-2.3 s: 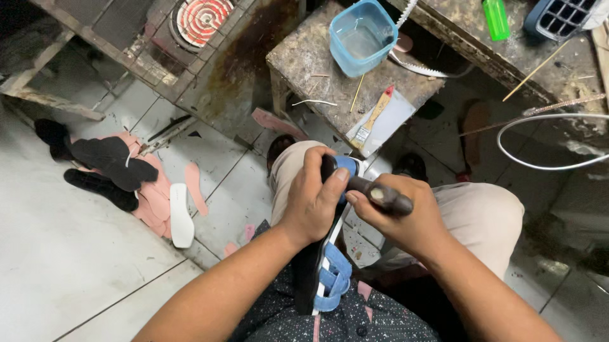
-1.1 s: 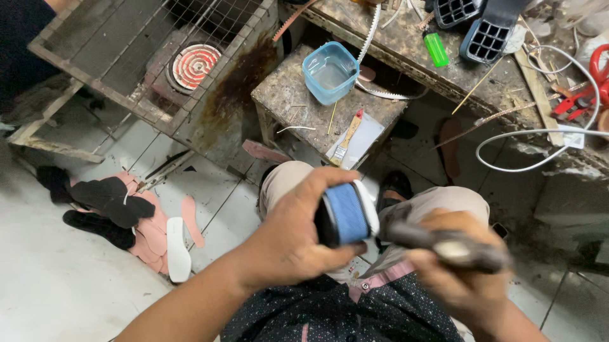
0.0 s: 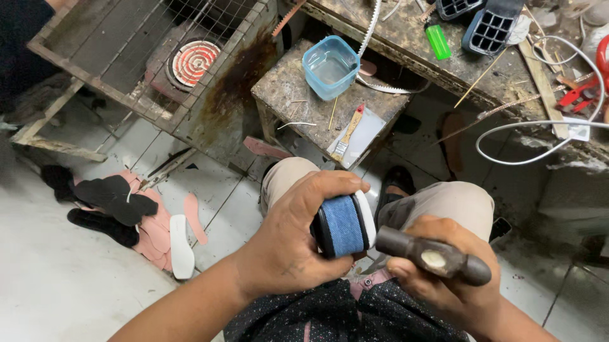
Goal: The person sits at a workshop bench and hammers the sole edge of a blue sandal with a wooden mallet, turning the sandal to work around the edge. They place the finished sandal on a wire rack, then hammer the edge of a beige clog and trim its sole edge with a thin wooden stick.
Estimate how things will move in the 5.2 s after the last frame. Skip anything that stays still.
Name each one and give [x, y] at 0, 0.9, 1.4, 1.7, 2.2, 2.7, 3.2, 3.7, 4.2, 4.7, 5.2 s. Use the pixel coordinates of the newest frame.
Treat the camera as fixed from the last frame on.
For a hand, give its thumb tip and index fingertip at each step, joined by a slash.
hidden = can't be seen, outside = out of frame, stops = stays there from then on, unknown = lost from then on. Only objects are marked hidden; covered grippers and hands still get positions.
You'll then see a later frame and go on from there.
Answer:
blue denim-strap heeled sandal: [344, 225] [357, 232] [351, 245] [333, 237] [331, 202] [323, 201] [328, 194] [305, 181] [306, 174] [299, 160] [317, 169]
ball-peen hammer with wooden handle: [434, 257] [464, 294] [431, 266] [430, 299] [407, 293] [383, 282] [405, 262] [403, 254] [384, 262] [355, 232] [350, 211]
left hand: [349, 260]/[354, 191] [365, 271]/[371, 201] [361, 283]/[373, 217] [286, 215]/[300, 224] [319, 192]/[340, 201] [316, 196]/[331, 207] [319, 195]/[334, 206] [307, 193]/[315, 192] [309, 196]/[318, 186] [297, 175]/[312, 170] [318, 181]/[327, 184]
right hand: [393, 266]/[408, 242] [394, 283]/[421, 247] [394, 277]/[413, 252] [390, 295]/[414, 268] [370, 295]/[387, 268] [349, 276]/[371, 257] [373, 266]/[389, 249] [358, 264]/[374, 243] [355, 270]/[370, 252] [344, 249]/[352, 237] [333, 220]/[349, 210]

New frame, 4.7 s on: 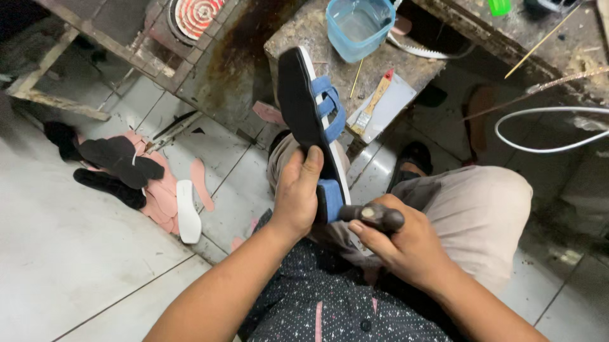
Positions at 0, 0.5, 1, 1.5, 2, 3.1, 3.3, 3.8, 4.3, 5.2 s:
blue denim-strap heeled sandal: [316, 133] [335, 144] [344, 152] [353, 177] [339, 216] [344, 216] [345, 215] [348, 216] [345, 215] [365, 213]
ball-peen hammer with wooden handle: [372, 216] [371, 194] [390, 166] [407, 201] [398, 232] [382, 195] [385, 196] [392, 201] [381, 184] [446, 238]
left hand: [314, 150]/[330, 145] [336, 158]/[345, 161] [339, 167]/[352, 169] [347, 194]/[356, 186] [341, 211]/[341, 125] [344, 206]/[353, 143] [351, 207]/[353, 144] [347, 199]/[357, 148] [343, 187]/[354, 152] [379, 228]/[370, 196]
right hand: [359, 232]/[369, 221] [350, 202]/[369, 192] [363, 185]/[374, 181] [356, 214]/[366, 195] [378, 247]/[385, 240] [358, 225]/[375, 209] [364, 220]/[383, 203] [372, 227]/[394, 216] [360, 203]/[382, 192] [399, 256]/[424, 241]

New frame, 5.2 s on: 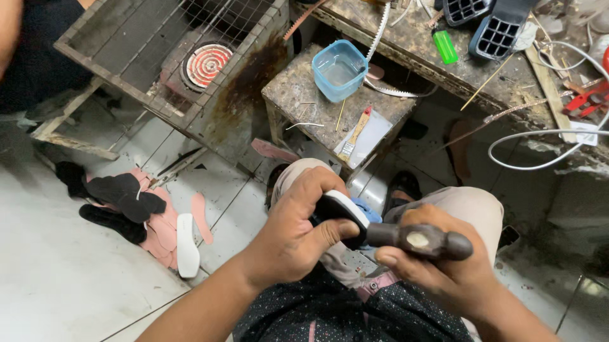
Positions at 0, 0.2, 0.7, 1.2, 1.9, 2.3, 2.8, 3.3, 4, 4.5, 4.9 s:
blue denim-strap heeled sandal: [344, 217] [363, 231] [366, 241] [341, 218] [357, 234] [356, 240] [339, 214] [339, 180] [331, 182] [328, 179] [308, 180]
ball-peen hammer with wooden handle: [420, 240] [459, 248] [501, 249] [429, 235] [452, 256] [443, 262] [384, 302] [363, 268] [367, 231] [353, 228] [349, 246]
left hand: [356, 229]/[348, 202] [361, 232]/[362, 214] [382, 256]/[385, 241] [345, 232]/[333, 202] [364, 245]/[365, 225] [365, 253]/[368, 224] [324, 192]/[345, 212] [341, 179]/[336, 157] [330, 181]/[333, 161] [322, 187]/[323, 167] [304, 180]/[313, 152]
right hand: [380, 259]/[401, 245] [419, 258]/[445, 246] [431, 252]/[458, 230] [427, 268]/[428, 223] [444, 272]/[444, 230] [403, 295]/[430, 255] [353, 297]/[374, 282] [363, 292]/[368, 243] [357, 246]/[360, 231] [341, 242]/[350, 231] [344, 264]/[350, 248]

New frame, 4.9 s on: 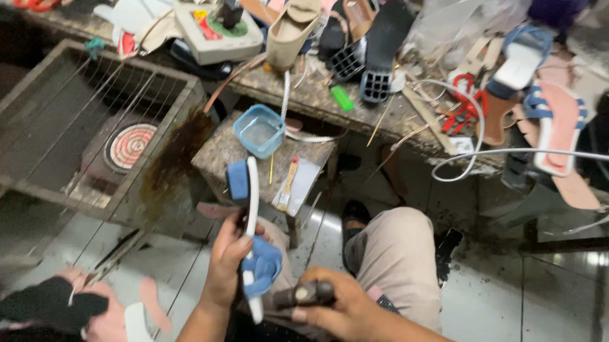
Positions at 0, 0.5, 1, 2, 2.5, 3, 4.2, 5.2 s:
blue denim-strap heeled sandal: [252, 237] [271, 206] [272, 207] [281, 230] [277, 230] [277, 232] [275, 298] [274, 295]
ball-peen hammer with wooden handle: [304, 294] [309, 255] [310, 249] [308, 263] [319, 249] [309, 254] [289, 258] [299, 254]
left hand: [246, 239]/[252, 209] [275, 227]/[254, 190] [275, 220]/[252, 191] [268, 225]/[274, 214] [262, 220]/[268, 216] [261, 219]/[269, 213] [253, 229]/[250, 222] [246, 231]/[245, 223]
right hand: [303, 316]/[306, 296] [299, 274]/[304, 261] [298, 267]/[305, 258] [294, 290]/[304, 276] [308, 266]/[320, 265] [296, 276]/[304, 264] [278, 279]/[286, 258] [284, 275]/[294, 252]

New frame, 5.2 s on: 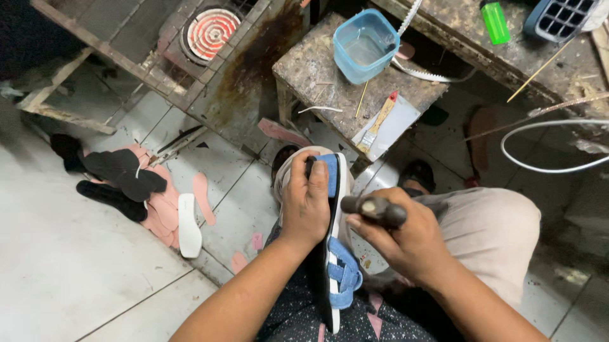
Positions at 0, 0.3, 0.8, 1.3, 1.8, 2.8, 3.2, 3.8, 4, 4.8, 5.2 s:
blue denim-strap heeled sandal: [333, 239] [328, 225] [339, 228] [362, 219] [365, 223] [394, 208] [386, 207] [421, 239] [397, 250] [388, 269] [402, 267]
ball-peen hammer with wooden handle: [373, 209] [383, 223] [384, 231] [464, 254] [447, 273] [526, 237] [508, 239] [498, 273] [467, 261] [460, 314] [480, 285]
left hand: [321, 166]/[318, 155] [304, 156]/[314, 140] [340, 187]/[317, 149] [388, 258]/[338, 176] [395, 256]/[377, 195] [438, 248]/[453, 203] [432, 247]/[436, 215] [453, 276]/[445, 192] [418, 239]/[423, 192] [404, 286]/[421, 235] [421, 278]/[428, 229]
right hand: [350, 225]/[367, 204] [364, 238]/[378, 216] [376, 252]/[386, 221] [451, 264]/[465, 222] [414, 288]/[434, 239] [524, 257]/[537, 224] [503, 260]/[515, 235] [478, 288]/[500, 259] [452, 279]/[475, 247] [452, 322]/[463, 281] [454, 321]/[468, 283]

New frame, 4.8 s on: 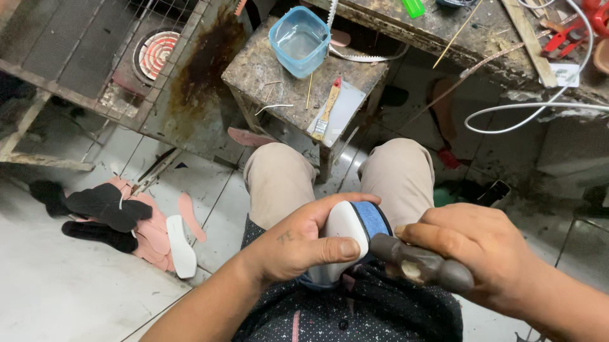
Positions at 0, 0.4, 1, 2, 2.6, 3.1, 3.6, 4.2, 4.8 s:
blue denim-strap heeled sandal: [345, 237] [356, 232] [297, 201] [348, 224] [323, 154] [319, 163] [322, 162] [341, 219] [288, 195]
ball-peen hammer with wooden handle: [418, 266] [435, 237] [430, 185] [435, 201] [435, 201] [435, 201] [435, 201] [435, 201] [427, 204]
left hand: [356, 247]/[374, 203] [368, 237]/[378, 195] [227, 145]/[269, 140] [349, 241]/[367, 217] [234, 161]/[248, 135] [238, 165]/[250, 152] [243, 163]/[254, 152] [330, 267]/[346, 204] [300, 236]/[294, 175]
right hand: [408, 273]/[407, 233] [413, 273]/[421, 236] [427, 205]/[437, 179] [460, 156]/[493, 28] [404, 142]/[383, 159] [388, 153]/[373, 174] [389, 154]/[379, 177] [371, 161]/[363, 157] [437, 225]/[451, 187]

